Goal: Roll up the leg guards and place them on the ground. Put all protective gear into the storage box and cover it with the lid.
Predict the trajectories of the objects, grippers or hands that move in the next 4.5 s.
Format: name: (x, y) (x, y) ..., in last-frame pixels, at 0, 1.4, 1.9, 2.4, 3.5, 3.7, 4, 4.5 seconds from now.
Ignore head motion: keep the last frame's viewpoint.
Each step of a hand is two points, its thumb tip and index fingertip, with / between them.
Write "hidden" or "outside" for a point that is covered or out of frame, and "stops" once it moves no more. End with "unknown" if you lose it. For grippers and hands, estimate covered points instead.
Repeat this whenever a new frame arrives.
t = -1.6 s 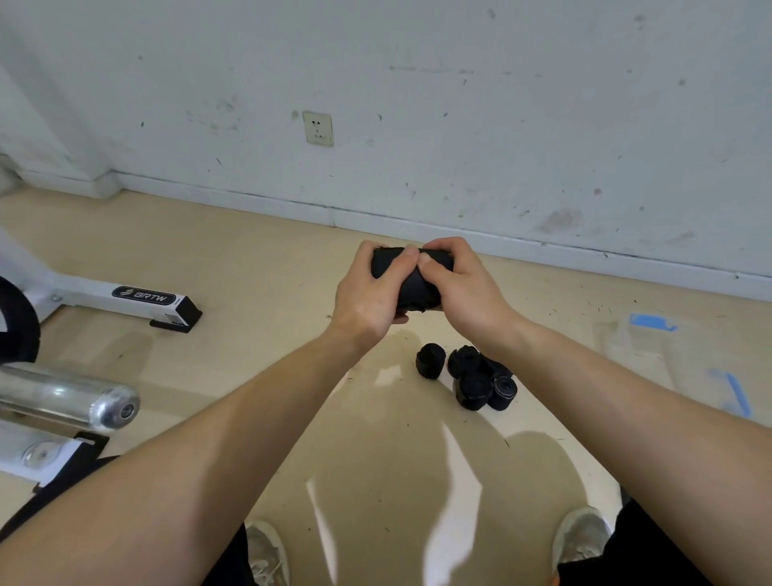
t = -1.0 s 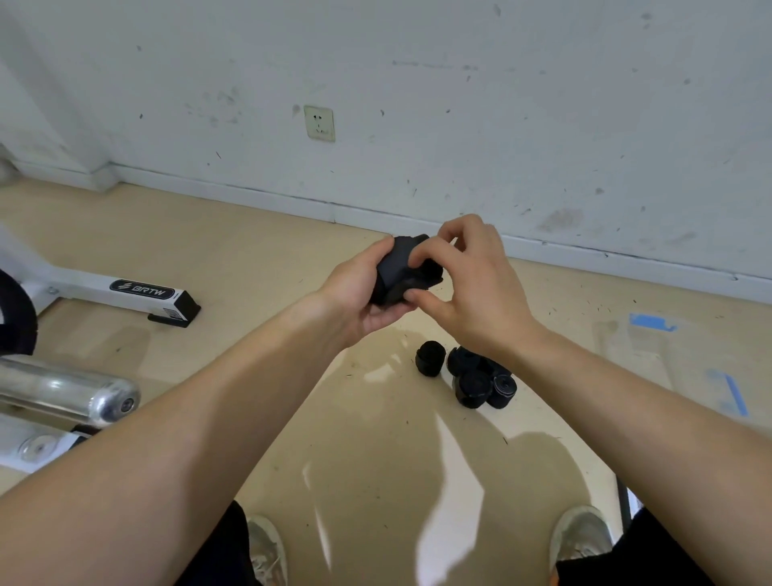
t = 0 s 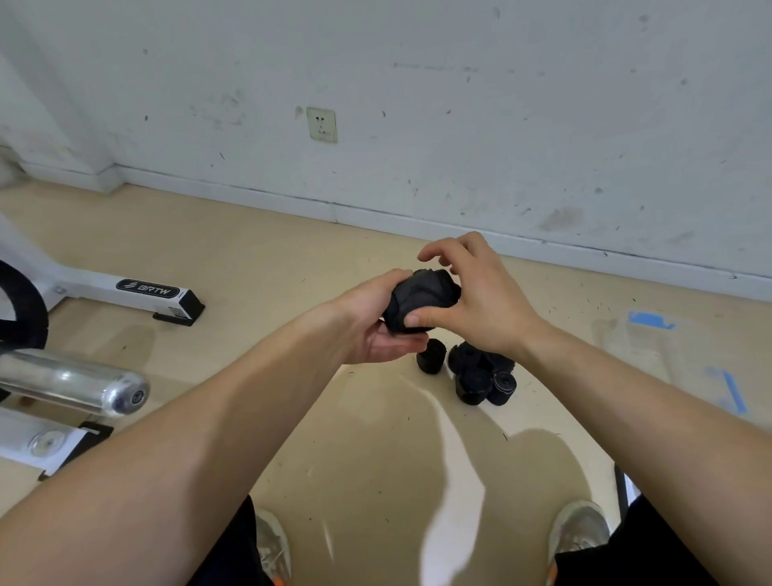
rolled black and gray leg guard: (421, 301) (405, 344) (448, 320) (572, 338) (599, 337) (599, 338) (596, 343) (590, 354)
rolled black protective wrap: (431, 356) (427, 352) (489, 330) (601, 394) (608, 342) (598, 349) (594, 349) (605, 348)
clear storage box with blue latches: (649, 356) (649, 356) (649, 356) (658, 364) (599, 363) stops
left hand: (416, 274)/(423, 310) (410, 363)/(393, 345) (446, 340)/(429, 317) (560, 360)/(546, 334) (578, 341)/(581, 327) (570, 337)/(576, 330) (574, 339)/(582, 326) (483, 346)/(489, 329)
right hand: (406, 318)/(415, 259) (429, 365)/(422, 329) (488, 327)/(488, 318) (607, 372)/(614, 379) (607, 346)/(607, 329) (598, 351)/(602, 338) (599, 354)/(601, 342) (527, 348)/(529, 333)

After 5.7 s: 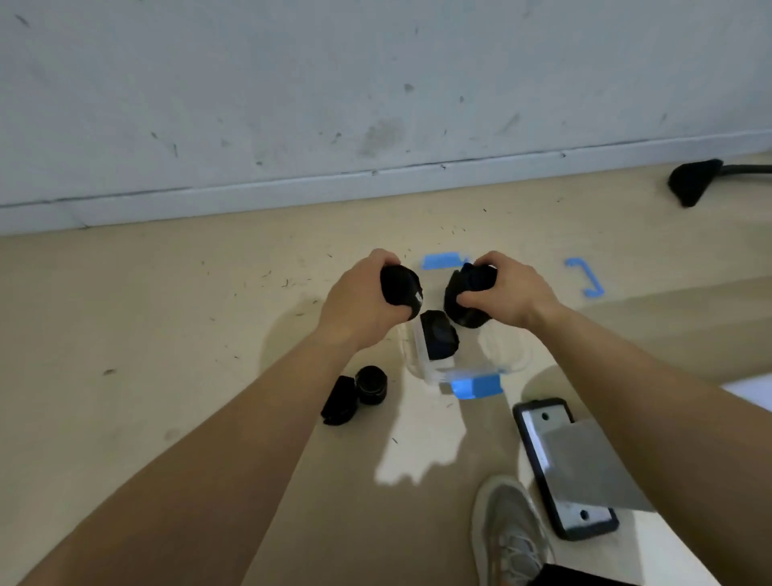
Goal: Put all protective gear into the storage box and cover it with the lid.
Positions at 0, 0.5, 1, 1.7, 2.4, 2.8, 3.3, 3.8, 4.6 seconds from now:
rolled black and gray leg guard: (439, 335) (437, 323) (435, 314) (456, 320) (467, 304) (470, 305) (470, 303) (465, 311) (477, 330)
rolled black protective wrap: (402, 289) (458, 345) (449, 347) (445, 356) (442, 364) stops
thick rolled black guard: (473, 291) (484, 340) (482, 349) stops
left hand: (411, 307)/(400, 266) (455, 353)/(461, 326) (451, 361)/(460, 328) (452, 341)/(450, 311) (457, 334)/(447, 339) (460, 281)/(456, 285) (451, 264)/(473, 283) (445, 288)/(465, 303) (366, 323)/(373, 324)
right hand: (461, 297)/(474, 266) (480, 357)/(485, 334) (445, 320)/(442, 315) (466, 321)/(454, 286) (474, 326)/(463, 297) (470, 324)/(478, 305) (476, 316)/(474, 296) (477, 322)/(463, 308) (405, 336)/(393, 320)

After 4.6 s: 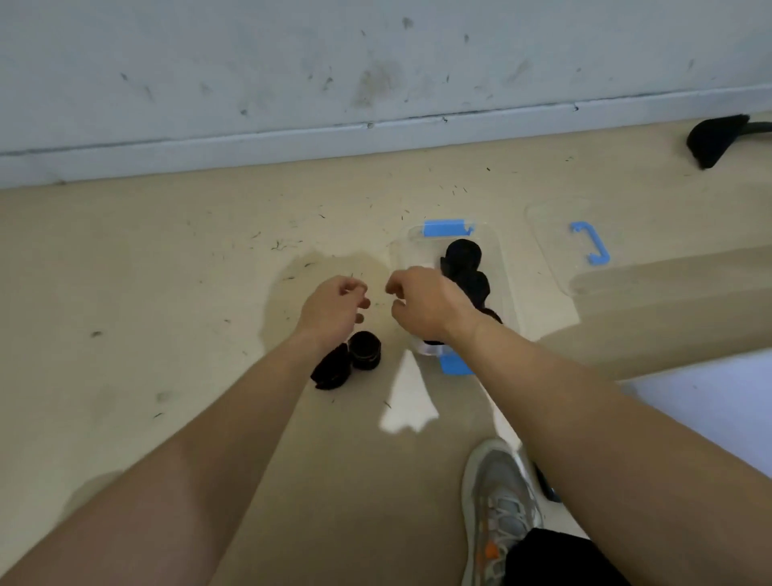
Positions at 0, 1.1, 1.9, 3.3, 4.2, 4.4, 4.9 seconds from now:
rolled black protective wrap: (332, 367) (399, 234) (444, 248) (304, 356) stops
small black roll with light trim: (364, 350) (452, 254) (440, 292) (346, 352) stops
clear storage box with blue latches: (457, 294) (457, 294) (457, 294) (429, 308) (344, 329) stops
clear lid with blue handle: (584, 244) (584, 244) (584, 244) (584, 244) (584, 244) (584, 244) (536, 255)
left hand: (359, 286)/(367, 287) (404, 264)/(396, 213) (434, 261)/(434, 223) (395, 325)/(393, 315) (422, 277)/(425, 276) (462, 252)/(471, 251) (459, 246)/(470, 245)
right hand: (400, 301)/(388, 284) (446, 264)/(457, 230) (438, 301)/(440, 273) (472, 349)/(495, 334) (470, 285)/(484, 267) (521, 270)/(539, 260) (517, 282)/(520, 274)

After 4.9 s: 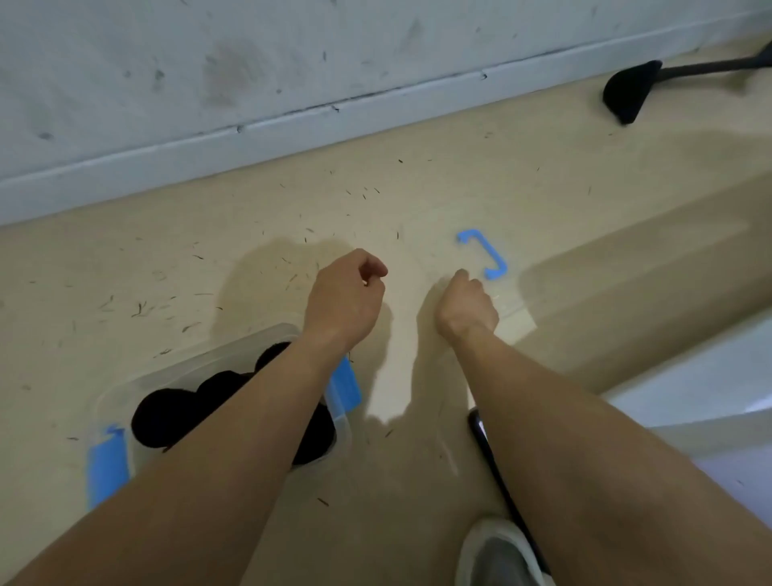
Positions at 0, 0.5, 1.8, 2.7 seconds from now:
clear lid with blue handle: (472, 257) (277, 260) (206, 426) (193, 443)
left hand: (371, 274)/(384, 270) (178, 366)/(169, 328) (98, 431)/(95, 442) (98, 472)/(109, 506)
right hand: (455, 297)/(458, 285) (375, 275)/(373, 240) (323, 355)/(332, 349) (332, 390)/(329, 377)

